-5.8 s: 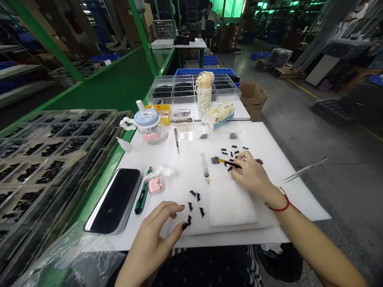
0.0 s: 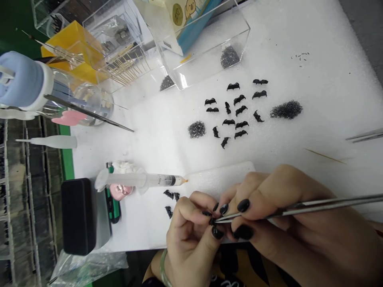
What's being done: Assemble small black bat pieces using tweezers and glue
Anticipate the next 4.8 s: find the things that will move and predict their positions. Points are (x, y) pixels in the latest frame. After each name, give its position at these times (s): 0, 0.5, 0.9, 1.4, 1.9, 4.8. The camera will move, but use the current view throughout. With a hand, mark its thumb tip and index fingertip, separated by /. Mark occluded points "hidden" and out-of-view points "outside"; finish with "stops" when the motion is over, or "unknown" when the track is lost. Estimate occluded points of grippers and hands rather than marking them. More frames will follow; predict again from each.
yellow-ended metal tweezers: (311, 207) (311, 208) (309, 202) (307, 179) (318, 163) (240, 160)
small black bat piece: (214, 221) (213, 222) (215, 223) (215, 225) (219, 236) hidden
left hand: (219, 223)/(209, 223) (219, 223)/(207, 223) (220, 224)/(208, 226) (217, 228)/(206, 228) (219, 236)/(210, 240) (226, 252)/(214, 229)
right hand: (240, 227)/(253, 227) (239, 229)/(255, 226) (239, 225)/(252, 225) (241, 208)/(252, 200) (237, 183)/(235, 184) (230, 185)/(250, 178)

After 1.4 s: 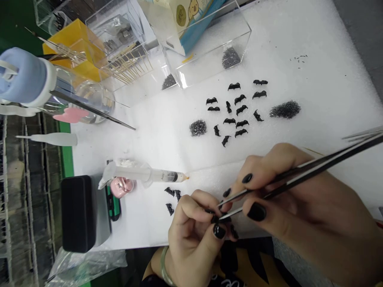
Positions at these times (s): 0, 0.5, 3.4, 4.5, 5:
yellow-ended metal tweezers: (305, 172) (315, 158) (242, 154) (301, 143) (300, 161)
small black bat piece: (216, 219) (220, 229) hidden (217, 215) (216, 214)
left hand: (218, 223)/(208, 222) (220, 230)/(212, 233) (226, 246)/(216, 223) (217, 218)/(210, 220) (216, 218)/(211, 217)
right hand: (242, 202)/(253, 193) (238, 179)/(236, 179) (233, 177)/(252, 171) (232, 204)/(237, 219) (233, 194)/(231, 207)

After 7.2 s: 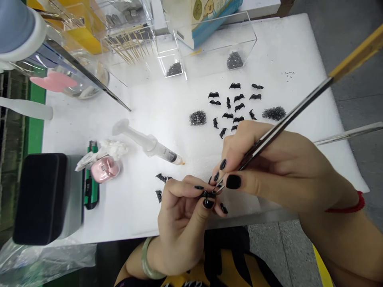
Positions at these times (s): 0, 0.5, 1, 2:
yellow-ended metal tweezers: (302, 108) (296, 107) (290, 103) (264, 112)
right hand: (227, 176)/(231, 176) (227, 178)/(243, 181) (229, 176)/(245, 174) (220, 168)/(231, 167)

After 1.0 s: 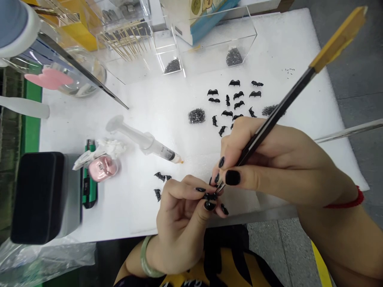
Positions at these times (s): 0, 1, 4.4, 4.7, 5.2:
yellow-ended metal tweezers: (290, 97) (264, 107) (358, 105) (293, 126) (285, 101)
small black bat piece: (210, 196) (208, 193) (244, 125) stops
left hand: (207, 200)/(202, 198) (206, 198)/(202, 195) (162, 235)/(185, 233) (148, 175)/(156, 170) (158, 178)/(163, 173)
right hand: (227, 174)/(244, 171) (219, 166)/(230, 165) unknown

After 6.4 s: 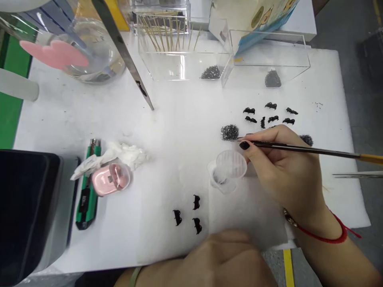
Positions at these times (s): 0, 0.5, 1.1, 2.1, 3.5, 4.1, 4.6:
yellow-ended metal tweezers: (311, 151) (307, 148) (311, 161) (314, 162) (314, 161) stops
right hand: (243, 142)/(245, 144) (245, 143)/(247, 148) (237, 194)/(240, 196) (243, 193)/(246, 200) stops

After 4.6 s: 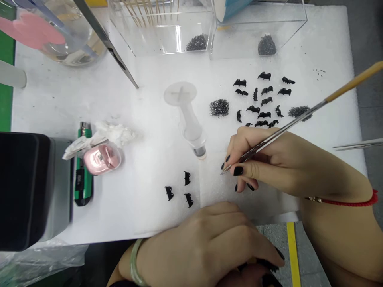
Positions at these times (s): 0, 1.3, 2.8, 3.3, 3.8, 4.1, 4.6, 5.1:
yellow-ended metal tweezers: (302, 117) (354, 152) (347, 137) (351, 138) hidden hidden hidden (343, 149)
left hand: (262, 265)/(280, 272) (219, 206)/(218, 201) (217, 208)/(220, 205) (216, 208)/(220, 205) (219, 209)/(218, 207) stops
right hand: (233, 164)/(233, 170) (250, 190)/(265, 206) (249, 200)/(270, 196) (249, 198)/(270, 201) (247, 197)/(267, 199) (246, 190)/(264, 190) (250, 197)/(274, 196) (247, 200)/(271, 203)

